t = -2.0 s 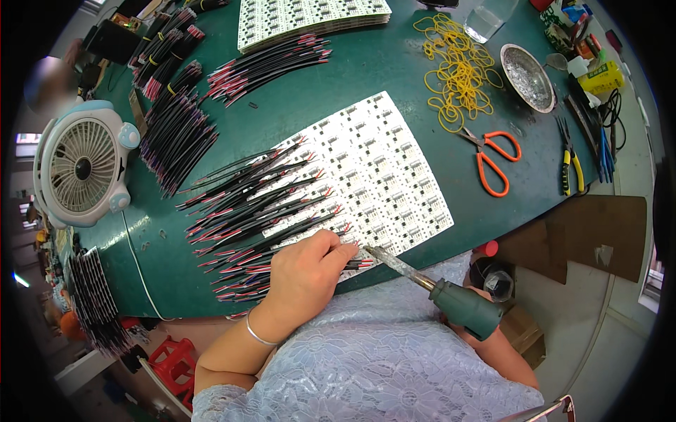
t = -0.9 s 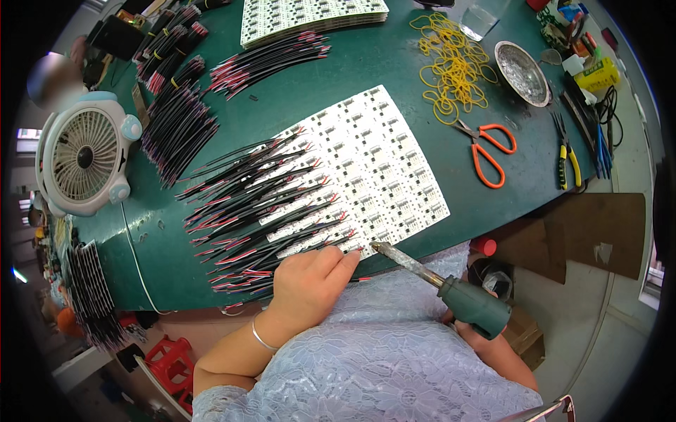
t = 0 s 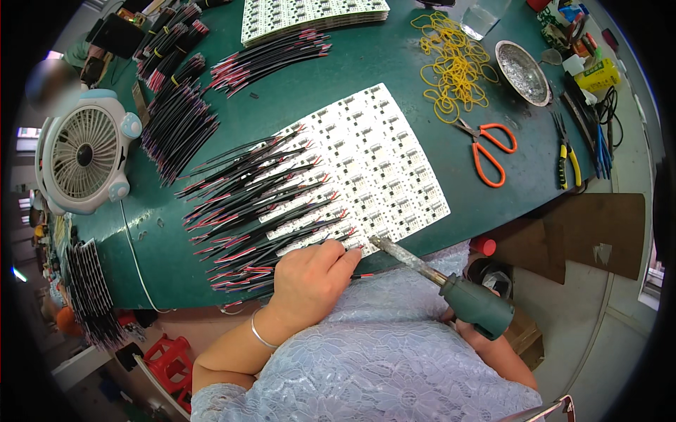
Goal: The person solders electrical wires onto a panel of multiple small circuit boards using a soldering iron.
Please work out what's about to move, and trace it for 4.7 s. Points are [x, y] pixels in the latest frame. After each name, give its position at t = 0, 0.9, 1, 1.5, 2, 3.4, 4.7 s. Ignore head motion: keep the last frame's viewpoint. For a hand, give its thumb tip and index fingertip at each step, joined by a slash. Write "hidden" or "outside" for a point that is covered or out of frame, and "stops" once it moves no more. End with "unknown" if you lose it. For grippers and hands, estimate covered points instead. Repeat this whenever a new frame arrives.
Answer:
handful of purple-tipped black wires: hidden hidden hidden hidden hidden [136, 160] [265, 157]
left hand: [341, 271]/[356, 256] [339, 270]/[354, 256] [338, 267]/[354, 256] [338, 263]/[356, 257] [335, 265]/[355, 256] [142, 153]/[140, 148] [287, 155]/[299, 133]
right hand: [448, 317]/[443, 303] [447, 319]/[445, 306] [448, 320]/[445, 308] [448, 320]/[444, 307] [500, 247]/[495, 206] [494, 197]/[490, 166] [422, 211]/[411, 195]

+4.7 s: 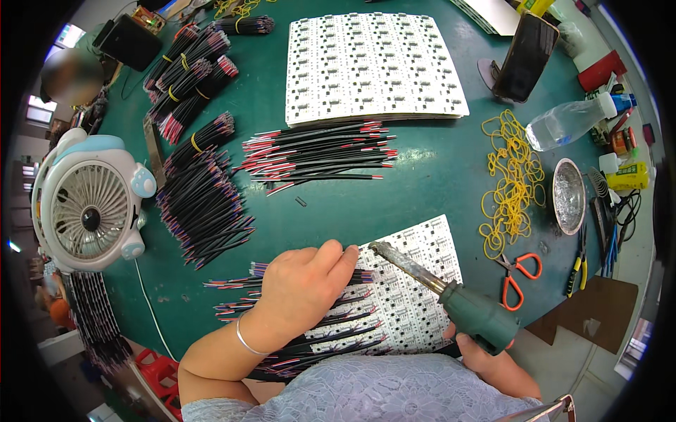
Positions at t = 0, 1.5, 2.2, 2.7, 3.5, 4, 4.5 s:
handful of purple-tipped black wires: [312, 273] [310, 267] [315, 283] [321, 283] [320, 282] [323, 285] [325, 299]
left hand: [335, 273]/[350, 253] [338, 270]/[350, 254] [344, 289]/[360, 270] [347, 287]/[358, 273] [347, 287]/[358, 275] [348, 292]/[361, 279] [346, 303]/[362, 287]
right hand: [449, 334]/[444, 321] [440, 341]/[440, 322] [465, 335]/[461, 315] [443, 345]/[445, 328] [449, 345]/[448, 323] [442, 351]/[442, 335] [477, 350]/[473, 312]

